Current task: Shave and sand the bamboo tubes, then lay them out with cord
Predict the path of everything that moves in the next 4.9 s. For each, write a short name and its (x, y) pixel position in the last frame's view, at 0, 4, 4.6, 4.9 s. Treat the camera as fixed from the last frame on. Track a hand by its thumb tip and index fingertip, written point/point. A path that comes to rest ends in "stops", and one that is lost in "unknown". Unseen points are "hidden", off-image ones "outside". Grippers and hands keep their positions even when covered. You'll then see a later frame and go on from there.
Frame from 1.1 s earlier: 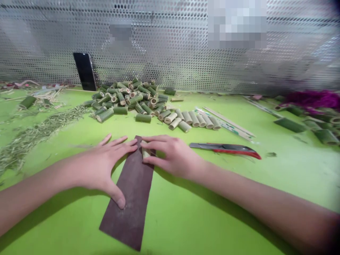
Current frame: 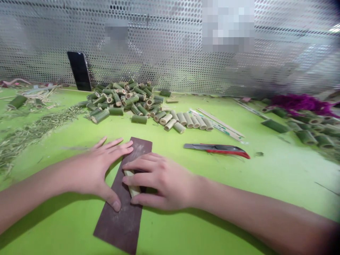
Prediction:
pale shaved bamboo tube: (132, 183) (131, 179) (136, 173) (139, 161)
brown sandpaper sheet: (126, 193) (127, 188) (129, 183) (130, 183)
left hand: (120, 209)/(132, 146) (99, 206)/(108, 163) (130, 203)/(138, 145) (126, 206)/(135, 139)
right hand: (131, 203)/(124, 184) (134, 196)/(125, 168) (131, 193)/(126, 173) (135, 179)/(129, 164)

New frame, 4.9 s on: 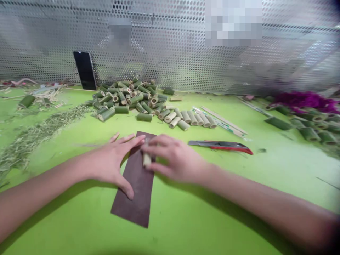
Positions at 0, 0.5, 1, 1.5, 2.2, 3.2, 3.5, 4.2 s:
pale shaved bamboo tube: (147, 157) (143, 185) (142, 177) (141, 183) (146, 165) (147, 165) (143, 183) (148, 158)
brown sandpaper sheet: (138, 178) (138, 183) (138, 182) (138, 180) (138, 180) (137, 184) stops
right hand: (143, 174)/(137, 161) (144, 184)/(134, 169) (141, 182)/(135, 164) (142, 178)/(135, 162) (144, 175)/(140, 164) (143, 177)/(139, 166) (142, 185)/(136, 174) (143, 179)/(141, 165)

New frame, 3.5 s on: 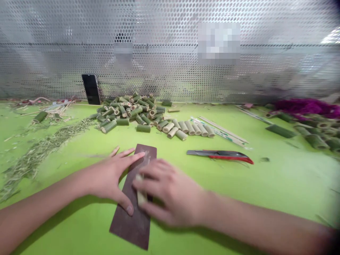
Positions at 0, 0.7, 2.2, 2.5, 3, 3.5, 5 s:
pale shaved bamboo tube: (141, 193) (147, 167) (144, 175) (148, 171) (146, 172) (147, 171) (144, 177)
right hand: (140, 195)/(135, 183) (141, 188)/(140, 174) (138, 196)/(134, 182) (140, 188)/(136, 175) (141, 192)/(140, 183) (140, 192)/(137, 181) (139, 196)/(134, 188)

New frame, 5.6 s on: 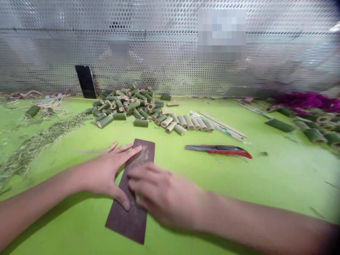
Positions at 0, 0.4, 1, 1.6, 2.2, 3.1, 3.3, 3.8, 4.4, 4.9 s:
pale shaved bamboo tube: (138, 193) (136, 199) (134, 198) (135, 190) (142, 173) (146, 173) (145, 181) (143, 169) (138, 184) (142, 164)
right hand: (136, 193)/(129, 184) (137, 216)/(129, 201) (136, 196)/(131, 191) (136, 201)/(134, 200) (137, 194)/(134, 190) (143, 182)/(136, 170) (141, 193)/(136, 180) (137, 181)/(133, 170) (137, 179)/(131, 169) (136, 184)/(132, 174)

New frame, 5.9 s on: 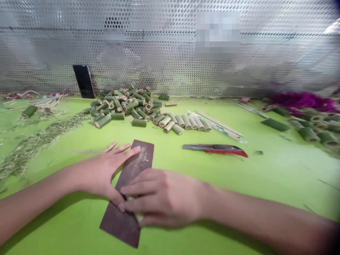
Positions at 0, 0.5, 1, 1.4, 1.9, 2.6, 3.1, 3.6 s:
pale shaved bamboo tube: (136, 210) (133, 203) (141, 172) (135, 200) (140, 176) (135, 188) (132, 196) (139, 170)
right hand: (134, 215)/(124, 199) (133, 197)/(127, 187) (136, 177)/(135, 175) (133, 195)/(130, 189) (136, 180)/(133, 176) (133, 191)/(133, 186) (133, 194)/(133, 190) (136, 185)/(134, 178)

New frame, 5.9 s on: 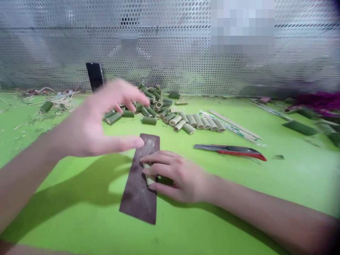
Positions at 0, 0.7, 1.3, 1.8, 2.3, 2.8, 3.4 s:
pale shaved bamboo tube: (150, 175) (147, 176) (148, 185) (150, 185) (155, 159) (148, 199) (146, 199)
left hand: (144, 140)/(146, 111) (141, 204)/(151, 142) (141, 199)/(153, 142) (142, 199)/(154, 144) (138, 195)/(153, 143) stops
right hand: (150, 186)/(145, 177) (147, 185)/(143, 174) (148, 200)/(140, 182) (150, 190)/(146, 179) (150, 176)/(148, 171) (147, 208)/(137, 191) (145, 204)/(134, 190)

